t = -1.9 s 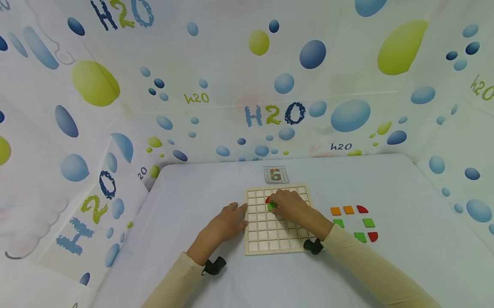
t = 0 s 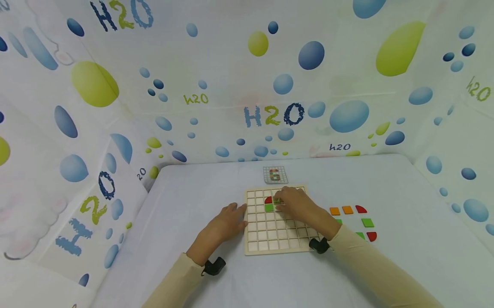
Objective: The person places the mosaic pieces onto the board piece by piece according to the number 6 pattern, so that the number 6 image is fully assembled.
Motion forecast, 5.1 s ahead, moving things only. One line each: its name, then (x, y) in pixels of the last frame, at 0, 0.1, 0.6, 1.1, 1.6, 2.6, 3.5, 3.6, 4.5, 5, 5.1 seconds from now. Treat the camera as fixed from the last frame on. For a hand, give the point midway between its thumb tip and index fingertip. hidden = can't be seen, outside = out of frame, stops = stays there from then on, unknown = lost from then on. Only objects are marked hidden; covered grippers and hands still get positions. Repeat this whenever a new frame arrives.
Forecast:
orange square mosaic tile: (334, 210) (334, 210) (334, 210) (334, 210) (334, 210) (335, 212) (334, 211) (334, 211) (327, 205) (321, 203) (319, 202)
right hand: (269, 206) (273, 204) (295, 200) (316, 201) (328, 206) (328, 214) (328, 214) (328, 213) (321, 206) (315, 204) (313, 204)

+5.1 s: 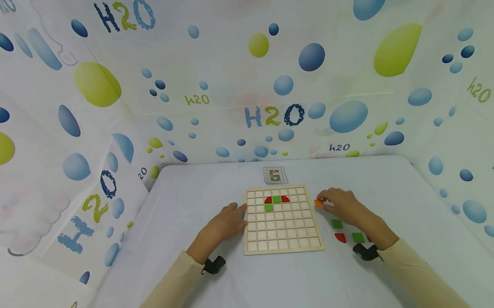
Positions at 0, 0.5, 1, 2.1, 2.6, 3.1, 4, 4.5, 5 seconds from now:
orange square mosaic tile: (318, 203) (308, 202) (298, 206) (276, 213) (272, 215) stops
right hand: (313, 205) (303, 203) (292, 207) (268, 216) (265, 218) (265, 219) (266, 217) (266, 217) (272, 212)

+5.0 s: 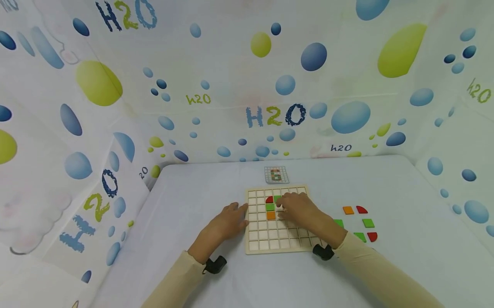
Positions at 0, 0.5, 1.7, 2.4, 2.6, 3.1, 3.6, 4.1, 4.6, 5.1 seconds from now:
orange square mosaic tile: (348, 210) (348, 210) (348, 210) (348, 210) (348, 210) (347, 210) (346, 209) (342, 206) (330, 204) (314, 206)
right hand: (272, 212) (294, 203) (341, 209) (341, 213) (341, 213) (341, 213) (339, 211) (335, 209) (324, 208) (308, 209)

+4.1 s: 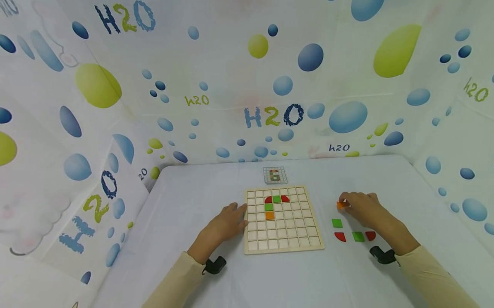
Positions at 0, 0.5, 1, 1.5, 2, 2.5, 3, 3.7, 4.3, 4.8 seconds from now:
orange square mosaic tile: (341, 205) (329, 203) (313, 206) (299, 206) (287, 210) (284, 210) (280, 212) stops
right hand: (334, 209) (323, 207) (307, 208) (292, 209) (280, 212) (274, 215) (273, 216) stops

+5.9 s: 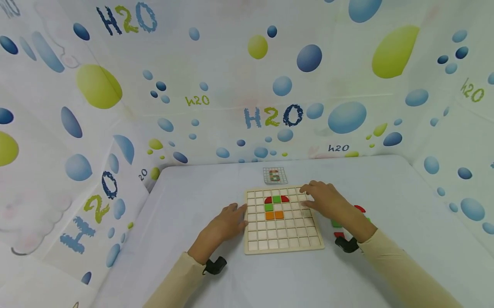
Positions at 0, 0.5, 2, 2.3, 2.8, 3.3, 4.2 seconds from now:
red quarter-circle mosaic tile: (360, 209) hidden (359, 208) (360, 208) (359, 207) (360, 207) (344, 201)
right hand: (296, 200) (315, 195) (353, 211) (353, 211) (353, 210) (353, 210) (337, 206)

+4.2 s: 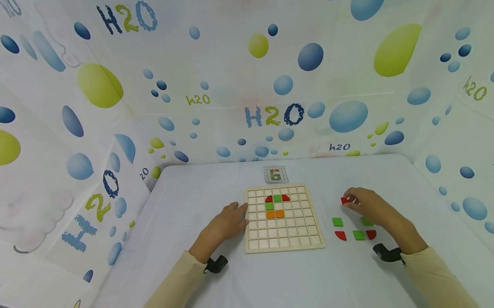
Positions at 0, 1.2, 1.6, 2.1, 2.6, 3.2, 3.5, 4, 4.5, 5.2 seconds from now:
red quarter-circle mosaic tile: (345, 201) (318, 203) (308, 206) (298, 209) (292, 211) (289, 212) stops
right hand: (338, 205) (311, 206) (301, 209) (291, 213) (285, 215) (283, 216) (281, 217) (280, 216) (300, 205) (340, 203)

